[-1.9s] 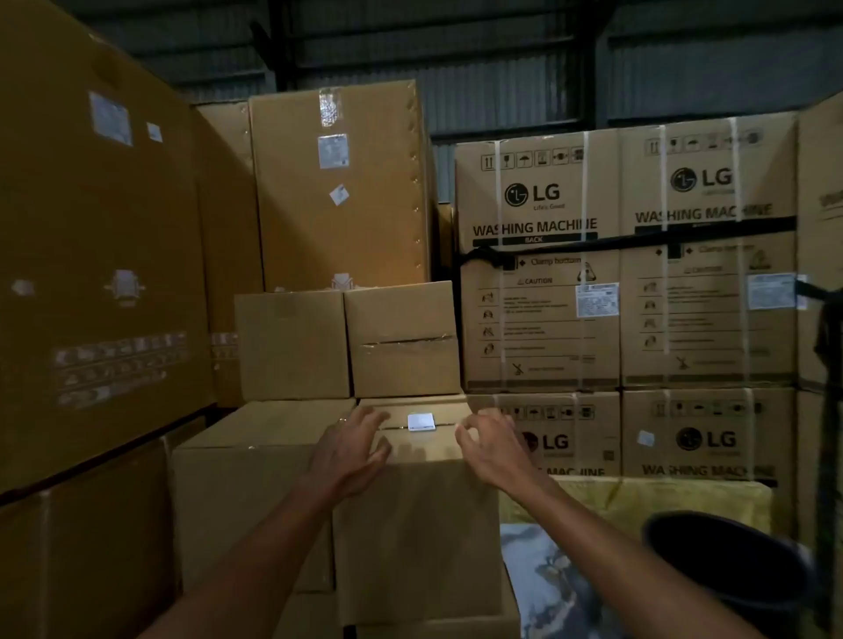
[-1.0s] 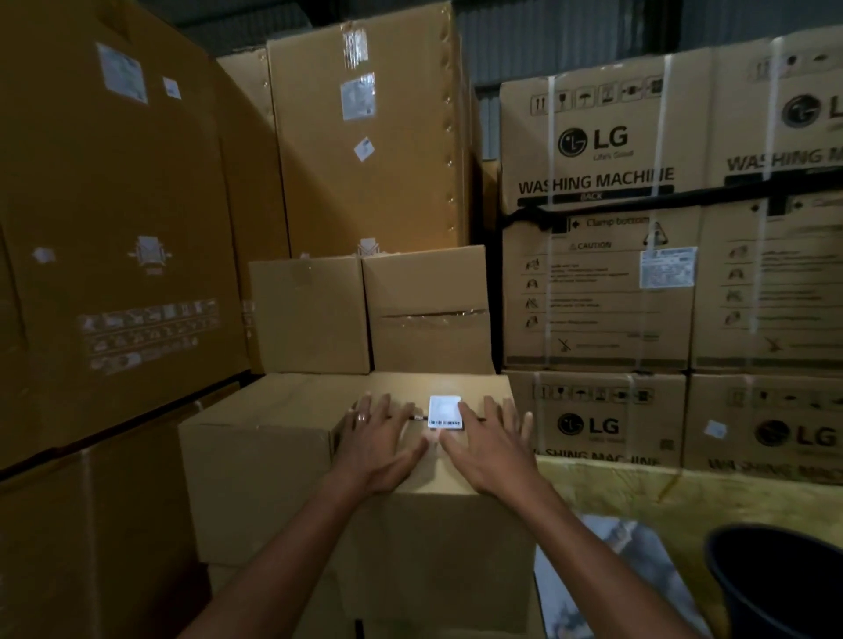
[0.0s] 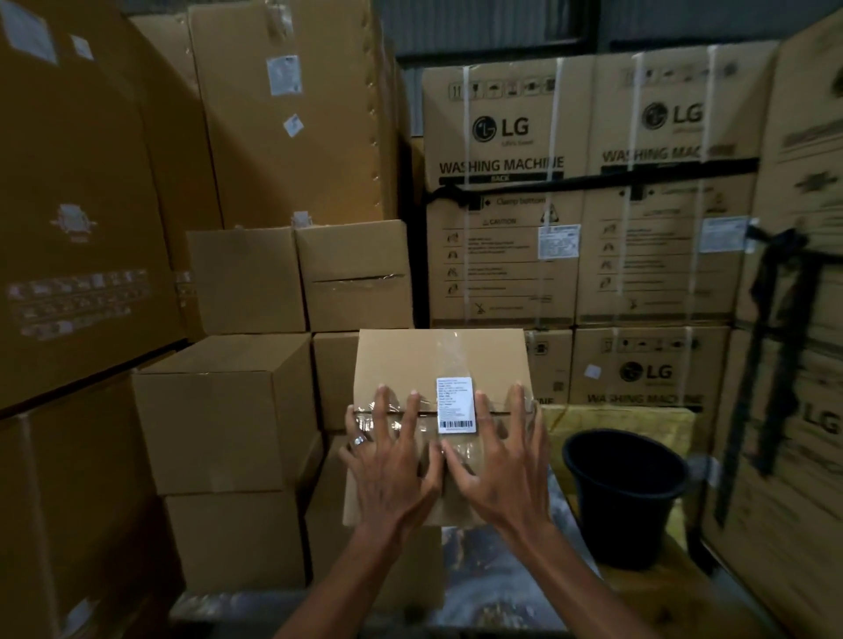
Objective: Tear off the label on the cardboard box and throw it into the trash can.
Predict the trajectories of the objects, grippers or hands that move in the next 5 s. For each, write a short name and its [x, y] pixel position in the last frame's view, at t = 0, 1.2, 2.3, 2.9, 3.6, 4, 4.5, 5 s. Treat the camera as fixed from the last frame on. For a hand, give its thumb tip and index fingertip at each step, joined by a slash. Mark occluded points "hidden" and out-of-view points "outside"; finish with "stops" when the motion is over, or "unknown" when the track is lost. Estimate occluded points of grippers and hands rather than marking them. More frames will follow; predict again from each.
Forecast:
cardboard box with a dark top seam: [441, 424] [525, 504] [533, 529] [533, 536] [536, 540] [535, 536] [528, 524] [522, 507]
white barcode label: [456, 404] [456, 404] [551, 460] [558, 471] [569, 458] [572, 439] [581, 410] [611, 390]
left hand: [440, 449]/[417, 399] [533, 529]/[497, 477] [509, 480]/[495, 453] [513, 489]/[499, 460] [514, 491]/[499, 462] [510, 485]/[497, 457] [507, 474]/[496, 449] [504, 460]/[494, 438]
right hand: [447, 447]/[482, 397] [540, 518]/[554, 479] [539, 473]/[544, 466] [540, 487]/[542, 482] [550, 490]/[549, 501] [553, 471]/[549, 476] [566, 446]/[560, 444] [609, 422]/[607, 416]

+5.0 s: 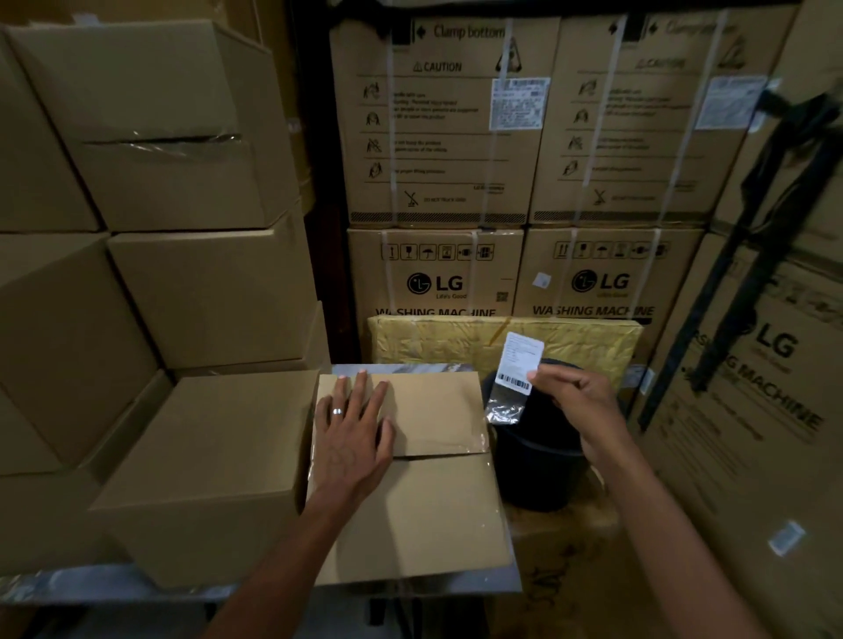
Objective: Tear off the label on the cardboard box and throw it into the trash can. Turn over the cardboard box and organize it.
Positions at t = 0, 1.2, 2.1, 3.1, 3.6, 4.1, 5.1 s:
cardboard box with a dark top seam: [408, 474] [412, 465] [404, 463] [396, 411] [415, 365] [420, 355] [403, 373]
white barcode label: [516, 366] [552, 404] hidden hidden hidden hidden hidden
plain taped cardboard box: [208, 474] [208, 474] [208, 474] [208, 474] [208, 474] [208, 474] [245, 472]
left hand: [383, 423]/[379, 388] [397, 428]/[393, 399] [401, 457]/[400, 427] [404, 407]/[408, 383] [420, 359]/[418, 341] [423, 344]/[422, 328] [185, 431]/[187, 425]
right hand: [530, 376]/[529, 366] [560, 407]/[576, 401] [403, 502]/[413, 458] [402, 469]/[419, 407] [421, 410]/[428, 360] [425, 389]/[430, 343] [199, 469]/[220, 442]

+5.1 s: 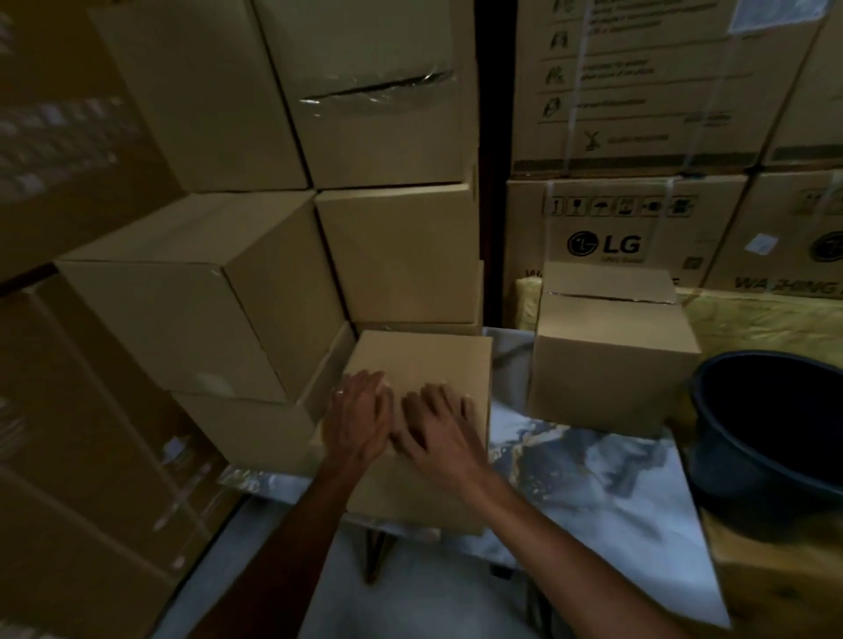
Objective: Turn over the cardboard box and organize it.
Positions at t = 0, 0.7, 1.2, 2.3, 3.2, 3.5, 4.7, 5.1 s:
plain taped cardboard box: [411, 424] [418, 411] [410, 418] [492, 433] [524, 448] [519, 439] [522, 439] [520, 449]
left hand: [383, 388]/[378, 379] [389, 412]/[382, 379] [389, 427]/[373, 395] [444, 516]/[467, 440] [423, 591]/[474, 533] [434, 616]/[468, 535] [473, 577]/[480, 503] outside/[461, 560]
right hand: [399, 428]/[411, 403] [397, 526]/[425, 423] [411, 514]/[413, 448] [495, 510]/[523, 443] [515, 629]/[547, 577] [501, 617]/[533, 565] [504, 572]/[552, 503] [513, 636]/[544, 568]

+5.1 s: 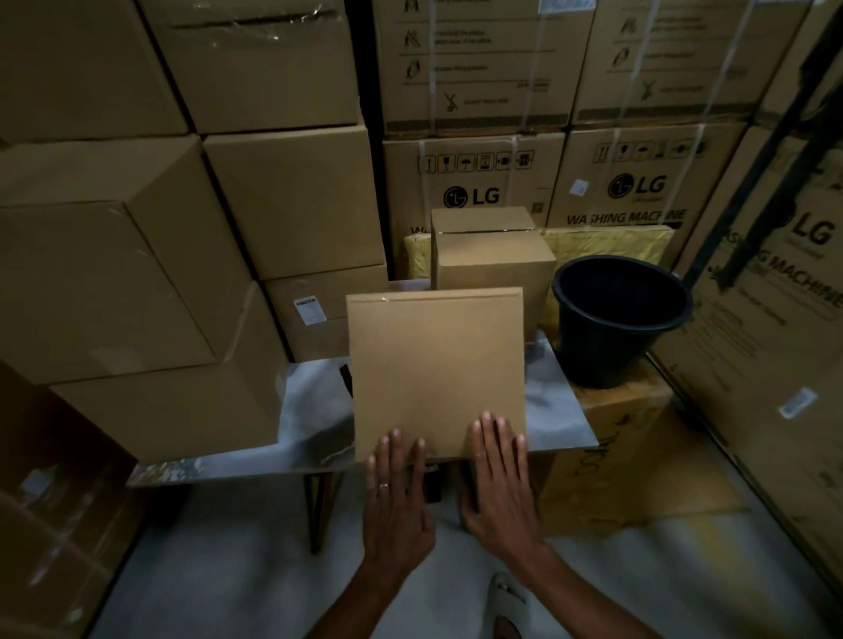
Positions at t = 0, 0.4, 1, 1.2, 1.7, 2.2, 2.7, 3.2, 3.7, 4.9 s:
plain taped cardboard box: [437, 373] [439, 364] [442, 362] [449, 360] [461, 356] [423, 362] [430, 362] stops
dark blue label: hidden hidden hidden hidden [438, 474] [438, 474] [438, 474] [438, 474] [491, 428] [497, 495]
left hand: [421, 525]/[416, 449] [422, 533]/[408, 449] [414, 427]/[385, 369] [407, 429]/[403, 373] [384, 401]/[408, 343] [405, 409]/[424, 373] [426, 407]/[442, 370] [419, 442]/[443, 369] [430, 447]/[441, 369] [433, 449]/[442, 369]
right hand: [467, 490]/[481, 427] [464, 505]/[477, 431] [420, 439]/[431, 370] [453, 430]/[452, 367] [413, 400]/[435, 361] [469, 406]/[463, 366] [497, 398]/[475, 357] [462, 497]/[461, 488] [445, 472]/[452, 466] [464, 507]/[470, 516]

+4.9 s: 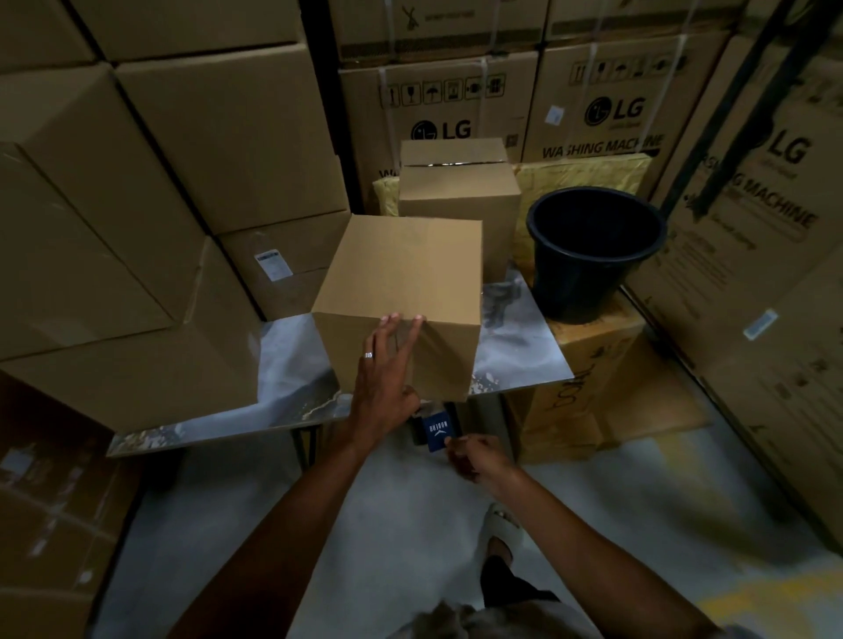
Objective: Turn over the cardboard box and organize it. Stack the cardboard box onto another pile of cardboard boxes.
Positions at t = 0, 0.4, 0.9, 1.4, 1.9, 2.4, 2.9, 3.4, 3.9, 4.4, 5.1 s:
plain taped cardboard box: [402, 306] [403, 306] [403, 299] [407, 288] [407, 275] [407, 273] [409, 278] [407, 289] [418, 253] [446, 153] [476, 55]
dark blue label: [439, 430] [522, 410] [554, 247] [583, 154] [607, 137] hidden hidden hidden hidden hidden hidden
left hand: [411, 394]/[414, 315] [405, 392]/[410, 314] [437, 334]/[445, 275] [459, 282]/[450, 250] [464, 270]/[455, 251] [464, 269]/[455, 252] [462, 268]/[450, 248] [392, 262]/[379, 246] [414, 260]/[383, 228] [438, 191]/[406, 139] [468, 126]/[459, 72]
right hand: [446, 445]/[452, 453] [471, 436]/[465, 434] [505, 346]/[495, 341] [556, 266]/[550, 261] [601, 213]/[598, 213] [622, 176]/[596, 193] [505, 233]/[497, 241] [428, 266]/[465, 232] [437, 271]/[479, 208] [474, 211]/[536, 107] [495, 104]/[546, 21]

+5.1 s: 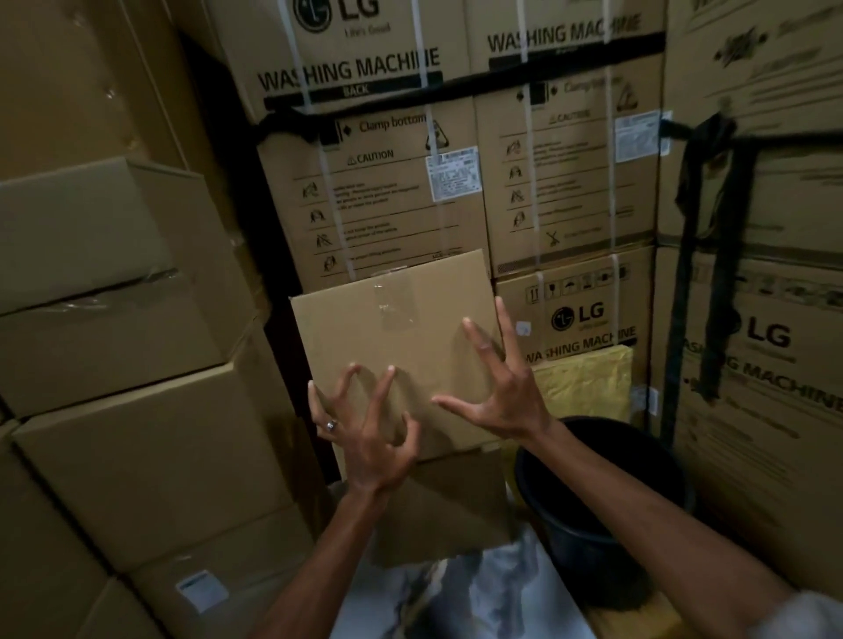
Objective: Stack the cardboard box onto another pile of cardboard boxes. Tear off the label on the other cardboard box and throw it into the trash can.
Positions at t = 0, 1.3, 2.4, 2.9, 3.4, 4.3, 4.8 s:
left hand: [410, 418]/[391, 369] [411, 480]/[371, 425] [463, 543]/[441, 493] [420, 548]/[391, 505] outside outside outside
right hand: [433, 398]/[468, 316] [451, 439]/[459, 405] [465, 548]/[472, 474] [407, 555]/[410, 510] [173, 636]/[180, 576] outside outside

